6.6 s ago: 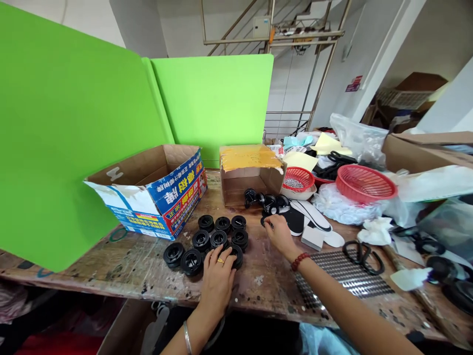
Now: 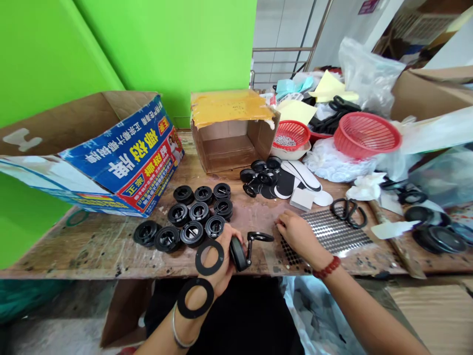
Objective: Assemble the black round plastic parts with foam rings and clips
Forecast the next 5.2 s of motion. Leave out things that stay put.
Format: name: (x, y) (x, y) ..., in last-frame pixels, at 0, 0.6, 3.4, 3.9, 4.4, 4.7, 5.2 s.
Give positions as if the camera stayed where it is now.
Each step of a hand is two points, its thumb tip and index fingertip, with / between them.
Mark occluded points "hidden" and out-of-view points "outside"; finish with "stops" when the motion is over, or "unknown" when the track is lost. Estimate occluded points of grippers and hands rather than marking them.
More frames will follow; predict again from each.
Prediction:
black round holder with hinged ring: (239, 252) (230, 242) hidden hidden (235, 255) (235, 254) (228, 274)
left hand: (235, 222)/(240, 244) (217, 212)/(232, 234) unknown
right hand: (280, 222)/(279, 228) (258, 253)/(258, 256) (282, 224)/(280, 230) (266, 234)/(264, 239) (254, 245)/(246, 246) (257, 259)/(241, 243) (249, 242)/(231, 236)

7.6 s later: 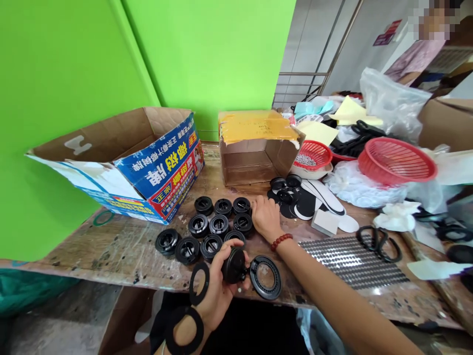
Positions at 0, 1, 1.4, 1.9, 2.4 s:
black round holder with hinged ring: (238, 266) (251, 280) (248, 270) (249, 272) (242, 274)
left hand: (232, 245)/(241, 245) (247, 244)/(255, 270) (244, 236)/(249, 258) (237, 236)/(245, 259) unknown
right hand: (253, 204)/(254, 206) (300, 251)/(301, 262) (302, 250)/(301, 256) (268, 282)/(266, 293) (267, 312)/(251, 292)

